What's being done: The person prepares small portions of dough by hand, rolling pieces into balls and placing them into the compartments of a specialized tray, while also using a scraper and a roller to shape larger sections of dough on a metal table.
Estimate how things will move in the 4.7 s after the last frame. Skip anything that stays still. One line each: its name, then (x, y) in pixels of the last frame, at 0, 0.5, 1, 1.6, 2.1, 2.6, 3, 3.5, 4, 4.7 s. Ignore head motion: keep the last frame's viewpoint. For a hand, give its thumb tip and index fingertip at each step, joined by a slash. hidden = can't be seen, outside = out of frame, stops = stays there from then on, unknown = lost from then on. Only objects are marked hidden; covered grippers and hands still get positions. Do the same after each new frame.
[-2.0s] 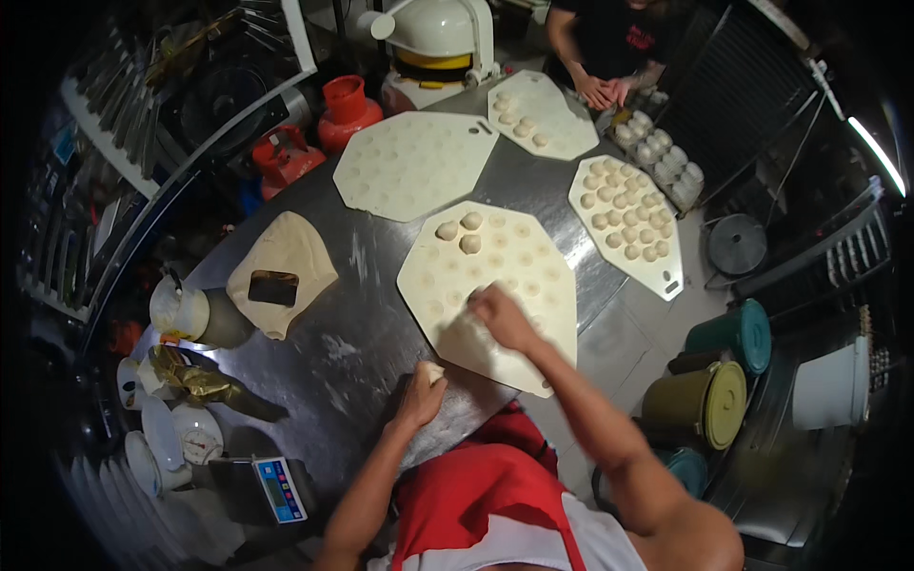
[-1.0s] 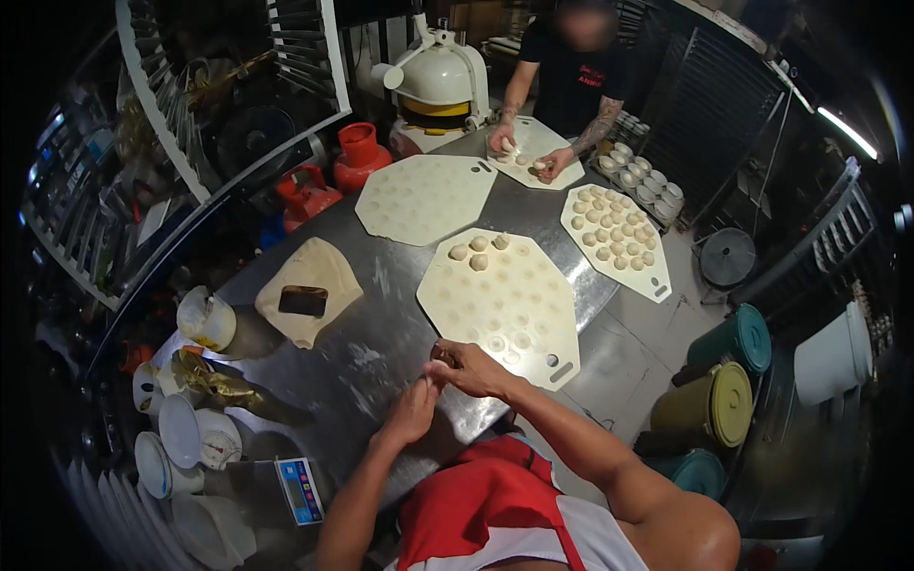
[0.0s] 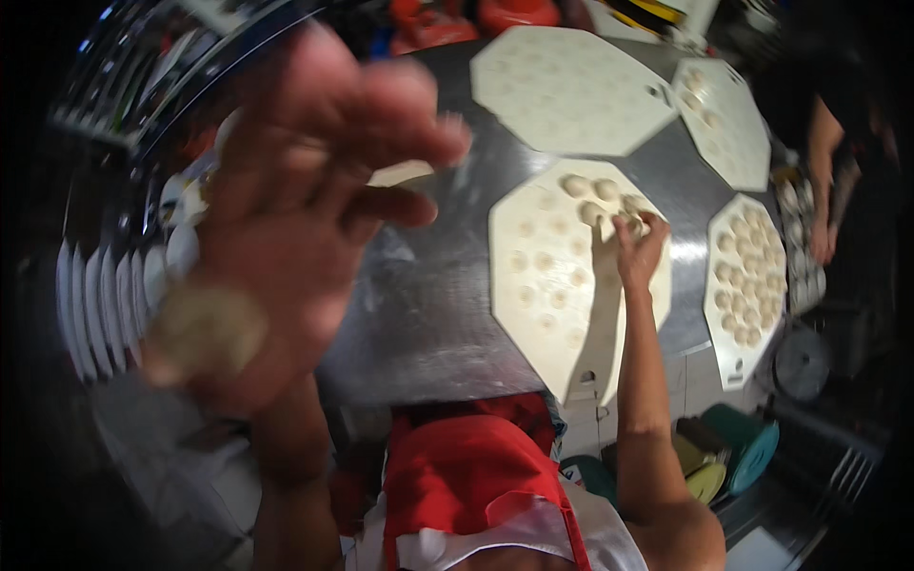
wooden-handled metal dough scraper: (351, 149) (350, 141) (299, 123) (363, 217) (384, 186) stops
small dough scrap: (207, 331) (313, 231) hidden hidden hidden hidden hidden hidden hidden hidden
long dough strip: hidden hidden hidden (295, 221) (320, 313) (414, 321) (374, 330) (380, 294) (393, 350) (391, 332)
left hand: (192, 356)/(275, 109) (314, 232)/(308, 224) (335, 141)/(328, 128) (280, 234)/(271, 227) (279, 302)/(269, 284) (410, 321)/(410, 306) (360, 350)/(341, 335) (354, 264)/(329, 241) (406, 372)/(386, 343) (400, 343)/(388, 307)
right hand: (610, 220)/(631, 214) (375, 157)/(382, 128) (324, 126)/(319, 99) (383, 236)/(369, 196) (334, 311)/(332, 333) (412, 342)/(423, 324) (404, 338)/(398, 316) (388, 261)/(404, 218) (434, 370)/(434, 333) (448, 335)/(454, 304)

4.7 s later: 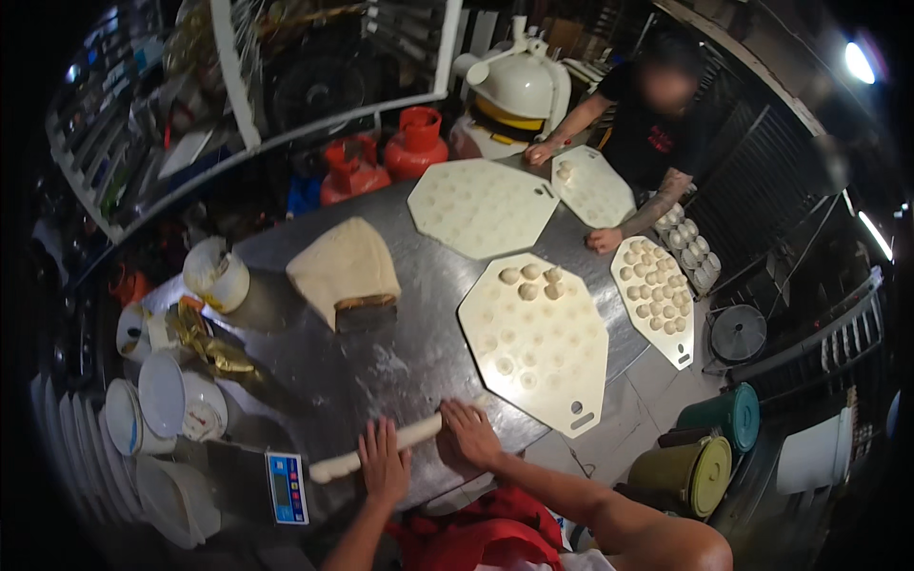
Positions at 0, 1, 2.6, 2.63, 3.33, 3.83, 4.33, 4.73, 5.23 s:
long dough strip: (393, 444) (425, 473) (432, 462) (432, 466) (434, 419) (395, 461) (434, 404) (422, 426) (466, 390)
dough ball: hidden (462, 457) (577, 289) stops
dough ball: hidden hidden (483, 400) (496, 396) (501, 290) stops
dough ball: hidden hidden hidden hidden hidden (448, 388) (514, 326) (518, 306) (518, 306)
left hand: (404, 451)/(383, 422) (444, 467)/(435, 466) (464, 417)/(460, 418) (474, 414)/(468, 415) (436, 419)/(427, 387) (444, 400)/(439, 398) (445, 400)/(436, 390) (425, 408)/(415, 382) (472, 390)/(469, 380)
right hand: (443, 430)/(440, 402) (437, 454)/(451, 448) (460, 398)/(474, 382) (466, 396)/(479, 385) (479, 310)/(487, 297) (439, 382)/(454, 370) (496, 333)/(495, 328) (443, 388)/(441, 375) (462, 376)/(469, 367)

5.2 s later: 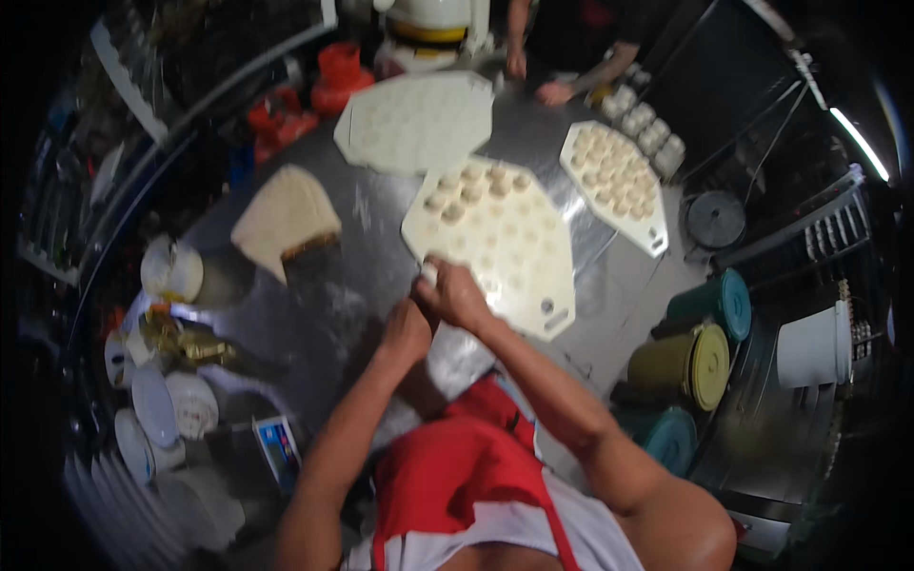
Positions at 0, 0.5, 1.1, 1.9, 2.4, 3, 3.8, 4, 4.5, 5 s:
long dough strip: (417, 307) (403, 324) (393, 344) (409, 307) (426, 316) (426, 304) (456, 300) (423, 294) (427, 310) (433, 309)
dough ball: (428, 271) (468, 218) stops
dough ball: hidden hidden hidden hidden (447, 291) (488, 212) stops
dough ball: hidden hidden hidden hidden hidden hidden (471, 272) (452, 278) (508, 205) (508, 205)
left hand: (426, 305)/(422, 296) (413, 313)/(410, 319) (401, 334)/(409, 337) (413, 322)/(396, 289) (436, 317)/(432, 314) (426, 312)/(423, 287) (457, 310)/(453, 306) (436, 299)/(430, 298) (431, 310)/(430, 304) (437, 316)/(423, 284)
right hand: (404, 292)/(412, 281) (462, 232)/(465, 217) (483, 168)/(488, 167) (434, 288)/(430, 282) (419, 294)/(437, 291) (482, 217)/(491, 208) (449, 279)/(463, 279) (455, 280)/(451, 272) (510, 190)/(519, 187) (472, 235)/(472, 233)

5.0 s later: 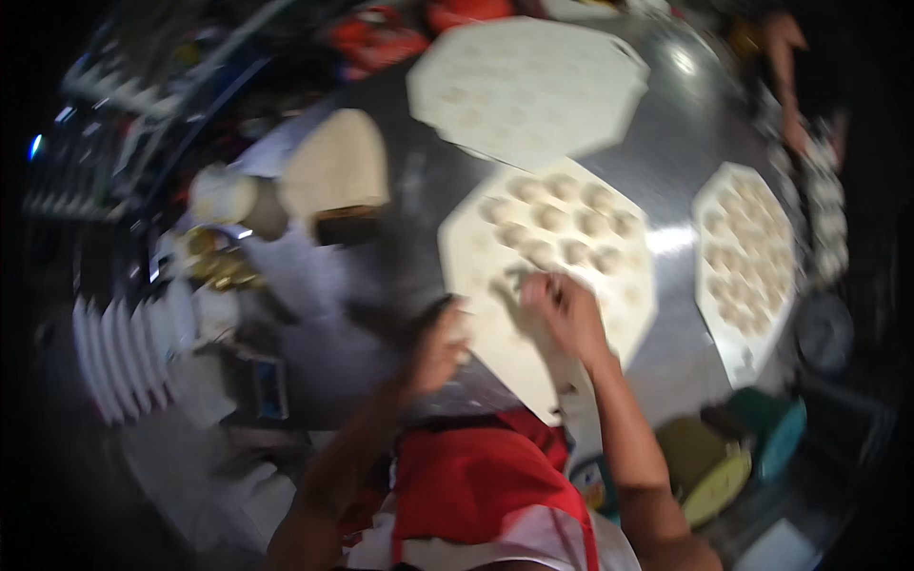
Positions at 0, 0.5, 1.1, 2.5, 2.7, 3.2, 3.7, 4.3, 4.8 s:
wooden-handled metal dough scraper: (347, 226) (347, 226) (347, 226) (347, 226) (347, 226) (347, 226) (347, 226) (339, 215) (344, 254)
long dough strip: (461, 331) (430, 345) (426, 340) (418, 341) (403, 334) (452, 324) (352, 360) (329, 224) hidden
dough ball: hidden (453, 341) (497, 231) (470, 280) (470, 272) stops
dough ball: hidden hidden hidden hidden hidden (455, 333) (513, 265) (498, 268) (484, 271)
left hand: (463, 338)/(465, 298) (444, 354)/(446, 345) (422, 332)/(428, 308) (418, 342)/(415, 306) (409, 346)/(419, 326) (459, 342)/(460, 329) (363, 360)/(361, 357) (333, 219)/(333, 224) (323, 267)/(318, 254)
right hand: (535, 286)/(543, 275) (436, 331)/(457, 332) (484, 240)/(493, 223) (457, 301)/(470, 277) (400, 340)/(410, 326) (431, 337)/(441, 324) (497, 267)/(514, 256) (360, 231)/(369, 219) (374, 277)/(383, 255)

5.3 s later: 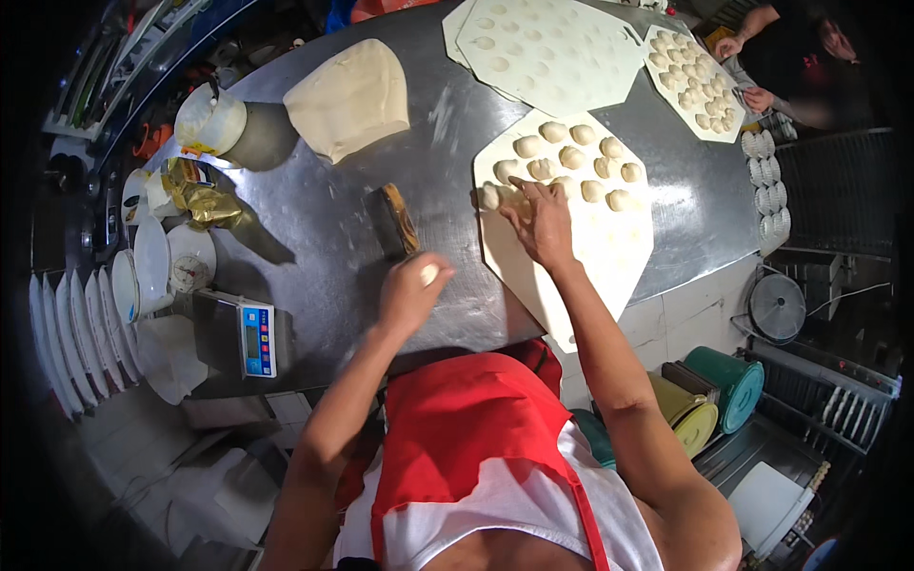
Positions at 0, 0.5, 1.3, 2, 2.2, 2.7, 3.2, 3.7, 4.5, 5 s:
small dough lump: (428, 274) (490, 209) (423, 294) (478, 250) (435, 278) (429, 263) (294, 300) (388, 302) (454, 295) hidden
dough ball: (490, 197) (510, 199) (508, 207) stops
dough ball: (520, 201) (541, 202) stops
dough ball: hidden hidden hidden (503, 296) (604, 267) (458, 283) (293, 343) (402, 330) (650, 205) hidden
left hand: (453, 267)/(443, 261) (502, 211)/(498, 190) (429, 317)/(442, 319) (482, 262)/(487, 250) (454, 280)/(454, 280) (453, 257)/(451, 250) (331, 304)/(329, 292) (411, 304)/(413, 308) (478, 289)/(468, 294) (361, 280)/(351, 280)
right hand: (518, 214)/(522, 186) (533, 214)/(541, 199) (423, 305)/(432, 284) (498, 283)/(501, 277) (570, 249)/(568, 261) (468, 255)/(458, 243) (332, 316)/(329, 284) (416, 319)/(430, 297) (640, 204)/(646, 193) (612, 175)/(614, 175)

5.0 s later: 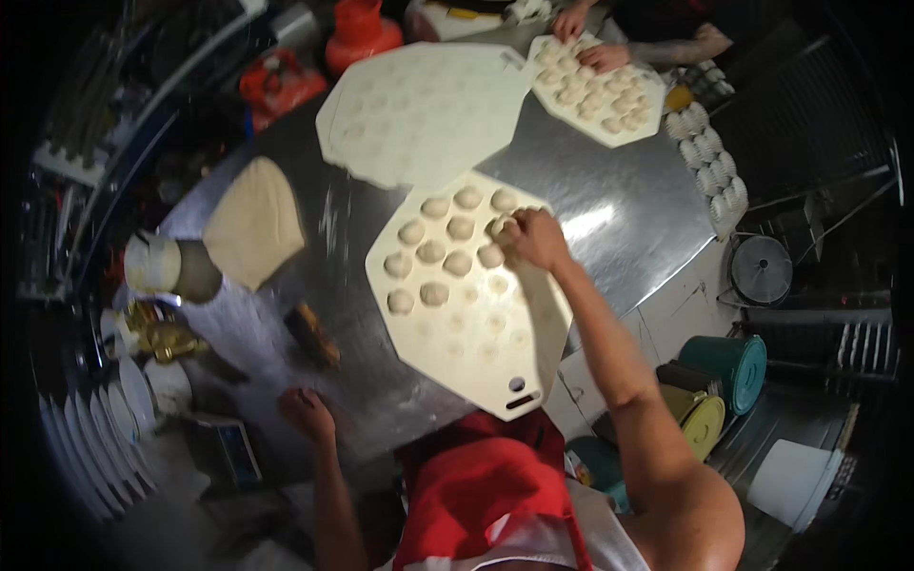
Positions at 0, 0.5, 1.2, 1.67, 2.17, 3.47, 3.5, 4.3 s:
wooden-handled metal dough scraper: (313, 335) (313, 335) (320, 336) (196, 222) (296, 316) (239, 230) (239, 230) hidden
long dough strip: hidden hidden hidden hidden (254, 300) (318, 389) (322, 392) (310, 387)
left hand: (310, 385)/(303, 386) (313, 401)/(304, 395) (237, 245)/(229, 238) (227, 231)/(226, 231) (237, 319)/(225, 311) (317, 416)/(297, 395) (319, 417)/(297, 397) (303, 402)/(278, 382)
right hand: (515, 230)/(521, 226) (497, 207)/(506, 204) (327, 329)/(344, 309) (217, 216)/(208, 191) (323, 331)/(303, 292) (325, 405)/(309, 382) (326, 411)/(308, 387) (337, 373)/(332, 339)

